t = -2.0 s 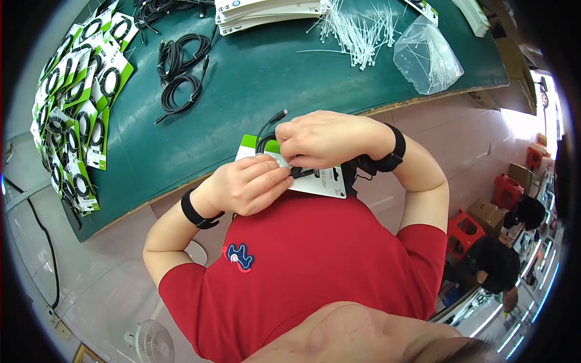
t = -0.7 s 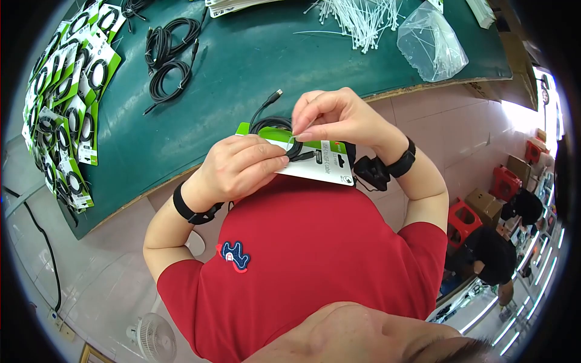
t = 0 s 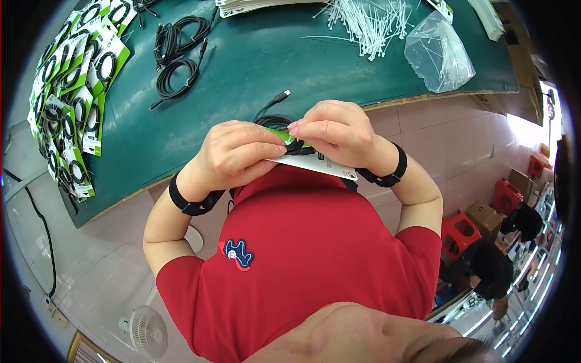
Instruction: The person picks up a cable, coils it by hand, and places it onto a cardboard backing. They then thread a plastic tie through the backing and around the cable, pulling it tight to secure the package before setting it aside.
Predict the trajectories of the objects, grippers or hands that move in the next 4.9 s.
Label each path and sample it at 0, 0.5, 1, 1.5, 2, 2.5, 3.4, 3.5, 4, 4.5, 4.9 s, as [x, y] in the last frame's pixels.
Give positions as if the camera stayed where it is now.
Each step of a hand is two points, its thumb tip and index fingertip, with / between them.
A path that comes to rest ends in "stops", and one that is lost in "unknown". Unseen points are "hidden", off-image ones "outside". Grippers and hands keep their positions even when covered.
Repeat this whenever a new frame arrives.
green and white cardboard backing card: [298, 156] [297, 144] [293, 137] [294, 138] [293, 139] [294, 138] [328, 68] [313, 76] [285, 89] [290, 92] [292, 84]
coiled black USB cable: [278, 132] [280, 125] [276, 121] [277, 122] [274, 120] [275, 119] [266, 100] [265, 98] [259, 87] [269, 93] [275, 88]
white plastic zip tie: [290, 142] [285, 131] [282, 130] [281, 134] [279, 138] [279, 144] [265, 127] [264, 125] [256, 116] [264, 122] [270, 119]
left hand: [272, 158]/[278, 149] [271, 142]/[270, 134] [269, 137]/[262, 129] [269, 139]/[261, 132] [269, 138]/[262, 131] [272, 138]/[265, 131] [241, 96]/[235, 87] [239, 94]/[231, 86] [249, 111]/[241, 113] [255, 117]/[247, 118] [256, 114]/[254, 109]
right hand: [302, 135]/[299, 133] [293, 125]/[293, 120] [288, 121]/[291, 116] [291, 129]/[291, 122] [292, 129]/[285, 126] [297, 132]/[289, 128] [269, 137]/[271, 127] [270, 151]/[275, 143] [270, 127]/[268, 119] [279, 140]/[273, 135] [273, 135]/[274, 131]

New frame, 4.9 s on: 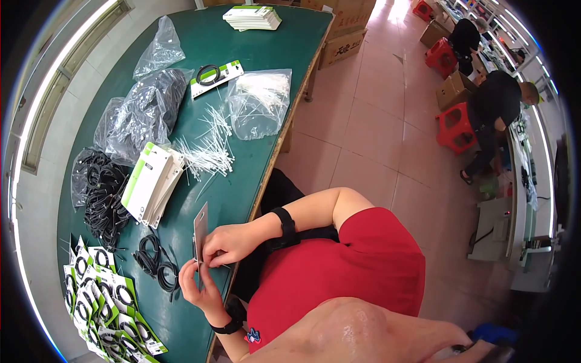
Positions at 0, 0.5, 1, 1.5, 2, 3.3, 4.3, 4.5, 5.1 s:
green and white cardboard backing card: [200, 240] [202, 244] [211, 241] [214, 236] [214, 237] [216, 246] [223, 247] [233, 249] [217, 256]
coiled black USB cable: [195, 249] [194, 246] [198, 249] [210, 242] [211, 239] [213, 246] [220, 250] [225, 255] [213, 264]
white plastic zip tie: [208, 262] [209, 257] [227, 255] [240, 247] [241, 246] [240, 249] [234, 252] [238, 259] [224, 269]
left hand: [201, 265]/[197, 265] [199, 259]/[194, 259] [213, 260]/[205, 257] [228, 252]/[221, 246] [226, 248]/[221, 243] [206, 251]/[198, 248] [211, 253]/[206, 250] [214, 255]/[210, 253] [201, 266]/[195, 262]
right hand: [215, 268]/[215, 265] [220, 262]/[217, 261] [231, 254]/[225, 253] [250, 229]/[242, 227] [233, 231]/[229, 229] [208, 235]/[200, 235] [234, 222]/[232, 216] [253, 221]/[257, 219] [241, 233]/[236, 234]

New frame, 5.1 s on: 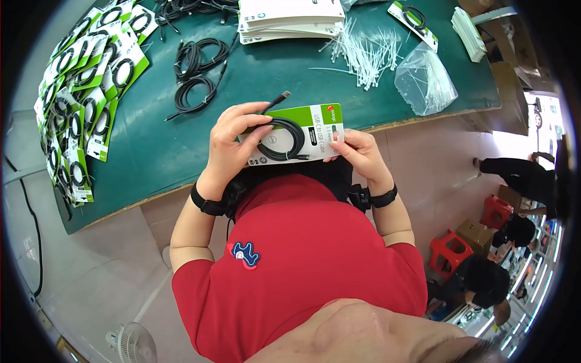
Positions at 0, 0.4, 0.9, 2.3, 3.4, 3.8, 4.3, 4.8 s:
green and white cardboard backing card: [290, 135] [277, 110] [282, 114] [299, 133] [294, 134] [296, 133] [297, 136] [298, 138]
coiled black USB cable: [281, 139] [265, 117] [269, 122] [292, 138] [287, 139] [289, 139] [291, 142] [294, 145]
white plastic zip tie: [287, 156] [285, 133] [285, 134] [283, 116] stops
white plastic zip tie: [332, 69] [332, 69] [332, 69] [354, 75] [321, 90] [291, 95] [292, 100] [291, 101]
left hand: [264, 126]/[266, 117] [246, 117]/[251, 108] [255, 121]/[256, 109] [268, 144]/[280, 133] [272, 144]/[278, 135] [267, 148]/[279, 139] unknown
right hand: [334, 144]/[325, 138] [318, 107]/[311, 103] [321, 112]/[318, 107] [364, 60]/[363, 59] [328, 75]/[324, 65] [291, 87]/[290, 90] [290, 93]/[289, 96] unknown

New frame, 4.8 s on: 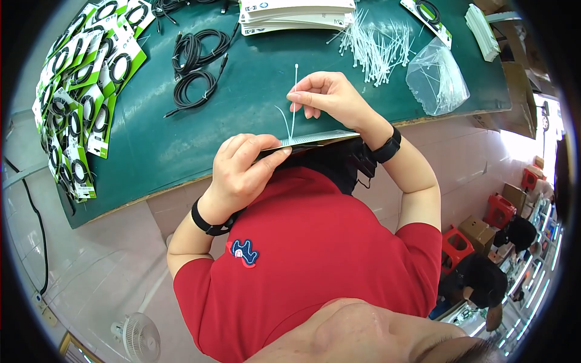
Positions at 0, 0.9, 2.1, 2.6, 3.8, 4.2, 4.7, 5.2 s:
green and white cardboard backing card: [302, 141] [303, 142] [296, 142] [293, 146] [297, 143] [302, 154] [300, 161] [300, 160]
coiled black USB cable: [298, 148] [299, 149] [296, 144] [290, 149] [293, 144] [300, 153] [299, 162] [298, 161]
white plastic zip tie: [284, 119] [285, 120] [282, 118] [288, 146] [301, 158] [316, 166] [316, 170] [315, 174]
white plastic zip tie: [296, 99] [296, 102] [299, 145] [288, 134] [293, 120] [293, 120] [290, 132] [291, 135]
left hand: [268, 159]/[284, 150] [269, 160]/[284, 152] [276, 152]/[286, 143] [277, 140]/[284, 132] [278, 130]/[280, 119] [287, 133]/[287, 121] unknown

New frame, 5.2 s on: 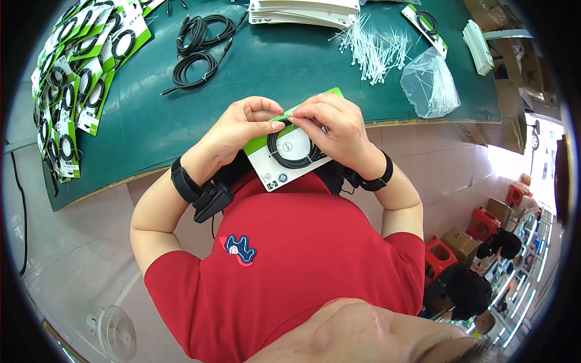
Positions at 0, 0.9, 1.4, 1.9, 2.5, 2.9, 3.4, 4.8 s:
green and white cardboard backing card: [296, 142] [294, 140] [294, 139] [305, 116] [316, 104] [317, 110] [278, 85] [286, 98]
coiled black USB cable: [294, 143] [292, 141] [290, 142] [291, 124] [301, 114] [304, 119] [275, 90] [284, 100]
white plastic zip tie: [310, 159] [309, 155] [309, 150] [309, 145] [320, 136] [324, 141] [269, 112] [286, 119]
white plastic zip tie: [290, 115] [292, 114] [285, 118] [276, 98] [284, 92] [289, 96] [255, 82] hidden
right hand: [298, 118]/[300, 115] [297, 120]/[301, 117] [296, 128]/[299, 123] [351, 80]/[349, 69] [307, 108]/[303, 79] [317, 106]/[302, 81] [320, 74]/[322, 58] [296, 91]/[296, 83]

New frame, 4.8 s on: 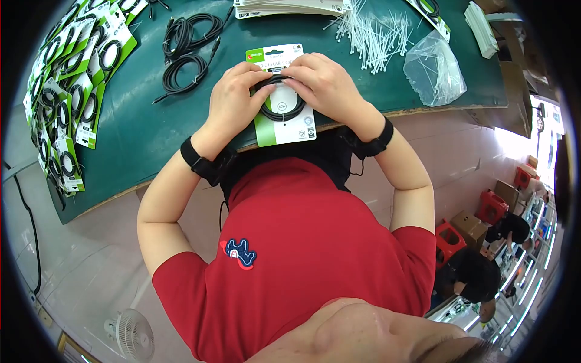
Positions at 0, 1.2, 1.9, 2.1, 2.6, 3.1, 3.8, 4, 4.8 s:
green and white cardboard backing card: [281, 95] [280, 86] [279, 86] [280, 87] [269, 83] [266, 84] [296, 107] [297, 104] [297, 100]
coiled black USB cable: [280, 98] [278, 89] [278, 88] [279, 89] [269, 92] [273, 106] [297, 118] [297, 116] [296, 113]
white plastic zip tie: [283, 118] hidden hidden [277, 110] [273, 120] [305, 102] hidden hidden [318, 114]
white plastic zip tie: hidden hidden hidden hidden [242, 93] [244, 116] [271, 117] [274, 111] [276, 104]
left hand: [269, 88]/[267, 77] [274, 113]/[274, 102] [273, 114]/[274, 104] [272, 115]/[275, 105] [268, 120]/[257, 93] [280, 139]/[278, 109] [290, 137]/[293, 122] [292, 139]/[294, 125] [288, 133]/[290, 125]
right hand: [292, 88]/[291, 79] [298, 106]/[295, 95] [291, 88]/[291, 80] [293, 112]/[289, 103] [302, 122]/[293, 113] [306, 117]/[306, 99] [306, 103]/[307, 83] [309, 105]/[302, 90] [312, 97]/[304, 88]

